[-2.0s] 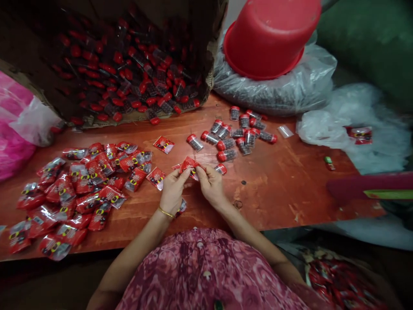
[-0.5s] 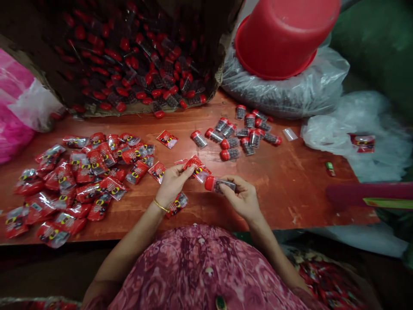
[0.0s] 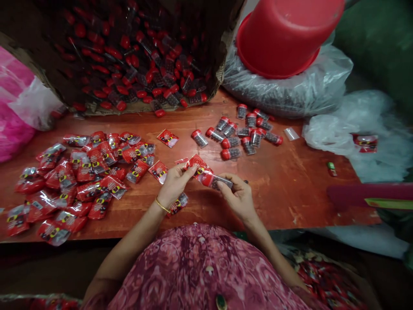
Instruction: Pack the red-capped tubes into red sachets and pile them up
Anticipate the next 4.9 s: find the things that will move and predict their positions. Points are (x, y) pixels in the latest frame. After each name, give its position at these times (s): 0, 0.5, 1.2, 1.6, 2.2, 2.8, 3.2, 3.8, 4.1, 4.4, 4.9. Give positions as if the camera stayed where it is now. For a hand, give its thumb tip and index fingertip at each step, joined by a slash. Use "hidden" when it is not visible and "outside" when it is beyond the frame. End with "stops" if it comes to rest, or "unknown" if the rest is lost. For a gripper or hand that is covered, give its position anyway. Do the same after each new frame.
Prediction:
red sachet: (197, 166) (191, 161) (183, 163) (135, 155) hidden hidden hidden hidden hidden hidden hidden
red-capped tube: (216, 181) (208, 172) (192, 169) hidden hidden hidden hidden hidden hidden hidden hidden
red sachet: hidden hidden hidden (183, 169) (183, 169) (192, 160) (199, 165) (187, 165) (189, 165) stops
red-capped tube: (230, 153) (230, 153) (230, 153) (230, 153) (222, 161) (223, 160) (223, 160) (222, 159) (224, 164) (213, 184) (206, 178)
left hand: (201, 167)/(202, 170) (204, 166)/(201, 169) (198, 167)/(197, 173) (154, 154)/(158, 159) (172, 153)/(171, 148) (187, 161)/(189, 156) (195, 165)/(199, 171) (188, 158)/(187, 165) (189, 158)/(188, 164) (194, 162)/(194, 168) (203, 170)/(198, 170)
right hand: (218, 183)/(215, 181) (209, 172)/(206, 172) (199, 173)/(201, 172) (193, 168)/(194, 173) (216, 162)/(226, 155) (197, 164)/(195, 163) (205, 162)/(204, 173) (220, 165)/(219, 153) (226, 168)/(221, 163) (219, 179)/(211, 183) (212, 175)/(204, 176)

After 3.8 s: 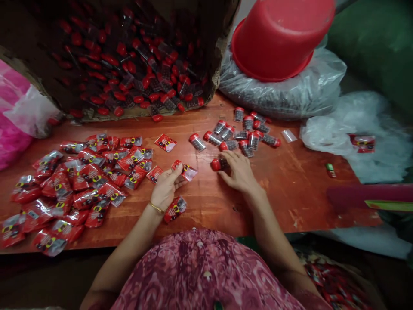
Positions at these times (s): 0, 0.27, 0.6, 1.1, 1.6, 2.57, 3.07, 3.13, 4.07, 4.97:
red-capped tube: (220, 164) (221, 168) (210, 189) (203, 184) (193, 179) hidden hidden hidden hidden hidden
stack of flat red sachets: (165, 143) (165, 143) (165, 143) (165, 143) (165, 143) (165, 143) (166, 144) (167, 143) (184, 161) (179, 160)
red-capped tube: (228, 146) (228, 146) (228, 146) (228, 146) (228, 146) (226, 146) (211, 162) stops
left hand: (185, 164)/(184, 171) (186, 164)/(185, 169) (191, 168)/(191, 173) (200, 176)/(196, 176) (197, 173)/(196, 181) unknown
right hand: (218, 169)/(216, 157) (224, 172)/(219, 167) (216, 185)/(209, 188) (210, 180)/(202, 181) (200, 175)/(199, 176) (221, 153)/(224, 143) (209, 166)/(215, 156) (209, 166)/(215, 156) (209, 166)/(214, 156) (200, 167)/(199, 177)

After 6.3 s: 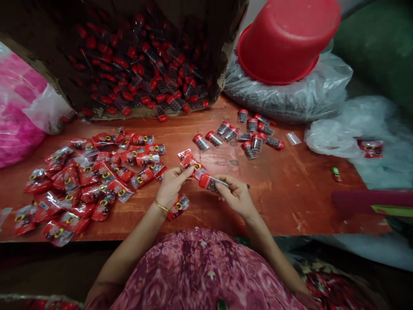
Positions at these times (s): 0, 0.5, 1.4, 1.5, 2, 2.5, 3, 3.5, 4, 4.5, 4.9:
red sachet: (195, 168) (192, 162) (190, 158) (193, 160) (185, 162) (93, 138) hidden hidden hidden hidden hidden
red-capped tube: (212, 183) (207, 177) (201, 172) (202, 169) hidden hidden hidden hidden hidden hidden hidden
red sachet: hidden hidden hidden hidden hidden hidden hidden (197, 157) (205, 165) (198, 166) (198, 167)
red-capped tube: (248, 150) (248, 150) (248, 150) (248, 150) (248, 150) (247, 148) (228, 162) (230, 161) (230, 161) (230, 161) (230, 172)
left hand: (197, 167)/(195, 171) (203, 169)/(200, 169) (198, 164)/(201, 172) (200, 165)/(204, 174) (193, 168)/(196, 175) (96, 145)/(118, 143) (191, 163)/(191, 160) (195, 164)/(196, 157) (202, 169)/(205, 174) (201, 163)/(199, 167) (198, 161)/(197, 166)
right hand: (215, 185)/(211, 182) (209, 178)/(204, 174) (199, 175)/(201, 175) (200, 173)/(201, 173) (192, 176)/(197, 173) (244, 155)/(246, 147) (227, 170)/(227, 159) (201, 165)/(196, 165) (208, 169)/(204, 176) (217, 167)/(216, 166) (239, 174)/(231, 170)

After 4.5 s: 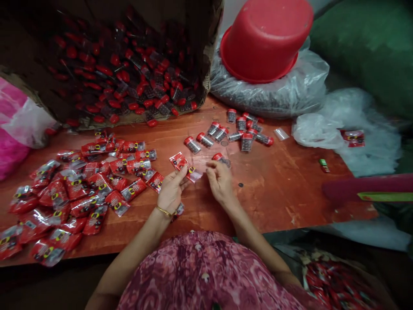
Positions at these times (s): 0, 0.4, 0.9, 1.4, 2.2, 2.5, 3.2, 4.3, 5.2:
stack of flat red sachets: (177, 160) (177, 160) (177, 160) (177, 160) (177, 160) (177, 160) (177, 160) (177, 160) (183, 169)
red sachet: (188, 171) (189, 171) (188, 173) (185, 169) (184, 163) (179, 164) (180, 165) (72, 176) hidden
red-capped tube: (221, 160) (222, 173) (210, 186) (198, 181) (193, 173) hidden hidden hidden hidden
red-capped tube: (192, 145) (192, 145) (192, 145) (192, 145) (192, 145) (192, 145) (192, 145) (192, 145) (202, 156)
left hand: (190, 167)/(189, 171) (188, 165)/(188, 170) (192, 171)/(194, 174) (196, 173)/(197, 174) (192, 169)/(196, 173) (193, 169)/(197, 169) (191, 174)/(199, 176) (61, 181)/(87, 168) (184, 170)/(186, 169)
right hand: (208, 169)/(207, 168) (230, 174)/(223, 171) (215, 183)/(206, 186) (206, 182)/(200, 180) (200, 175)/(202, 173) (195, 179)/(196, 177) (196, 172)/(197, 171) (197, 159)/(197, 160) (203, 162)/(202, 153)

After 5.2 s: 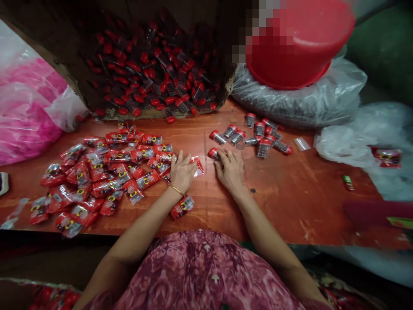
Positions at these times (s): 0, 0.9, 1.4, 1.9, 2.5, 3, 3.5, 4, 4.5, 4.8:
red sachet: hidden (198, 167) (195, 165) (196, 168) (196, 168) (193, 163) (187, 165) (192, 168) (194, 162) (194, 160)
red-capped tube: (216, 156) (218, 155) (220, 167) (212, 183) (209, 180) (205, 172) (199, 174) (200, 182) hidden hidden
left hand: (197, 167)/(199, 167) (202, 168)/(197, 174) (194, 161)/(193, 165) (196, 165)/(193, 171) (200, 166)/(198, 171) (206, 170)/(204, 173) (201, 165)/(203, 172) (210, 168)/(210, 179) (203, 165)/(206, 173) (207, 169)/(209, 170)
right hand: (216, 162)/(216, 153) (203, 168)/(201, 178) (223, 169)/(217, 164) (217, 183)/(209, 181) (215, 183)/(208, 178) (211, 176)/(209, 174) (206, 177)/(205, 174) (207, 179)/(207, 182) (207, 174)/(206, 176) (207, 179)/(206, 173)

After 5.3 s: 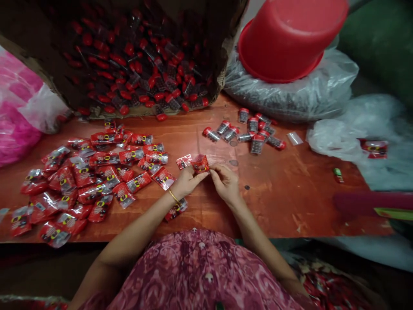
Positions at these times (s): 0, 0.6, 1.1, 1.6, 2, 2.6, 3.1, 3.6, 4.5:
red sachet: (201, 164) (202, 167) (203, 167) (202, 166) (199, 163) (201, 165) (202, 164) (205, 172) (203, 179)
left hand: (207, 174)/(210, 172) (209, 177)/(208, 175) (208, 178)/(211, 174) (207, 176)/(207, 175) (208, 174)/(204, 180) (209, 172)/(212, 179) (212, 175)/(209, 179) (212, 181)/(208, 178) (207, 185)/(203, 182)
right hand: (211, 170)/(207, 170) (212, 174)/(207, 174) (213, 173)/(209, 175) (211, 173)/(207, 171) (210, 171)/(206, 172) (211, 175)/(207, 173) (214, 173)/(210, 178) (215, 179)/(211, 182) (210, 183)/(205, 185)

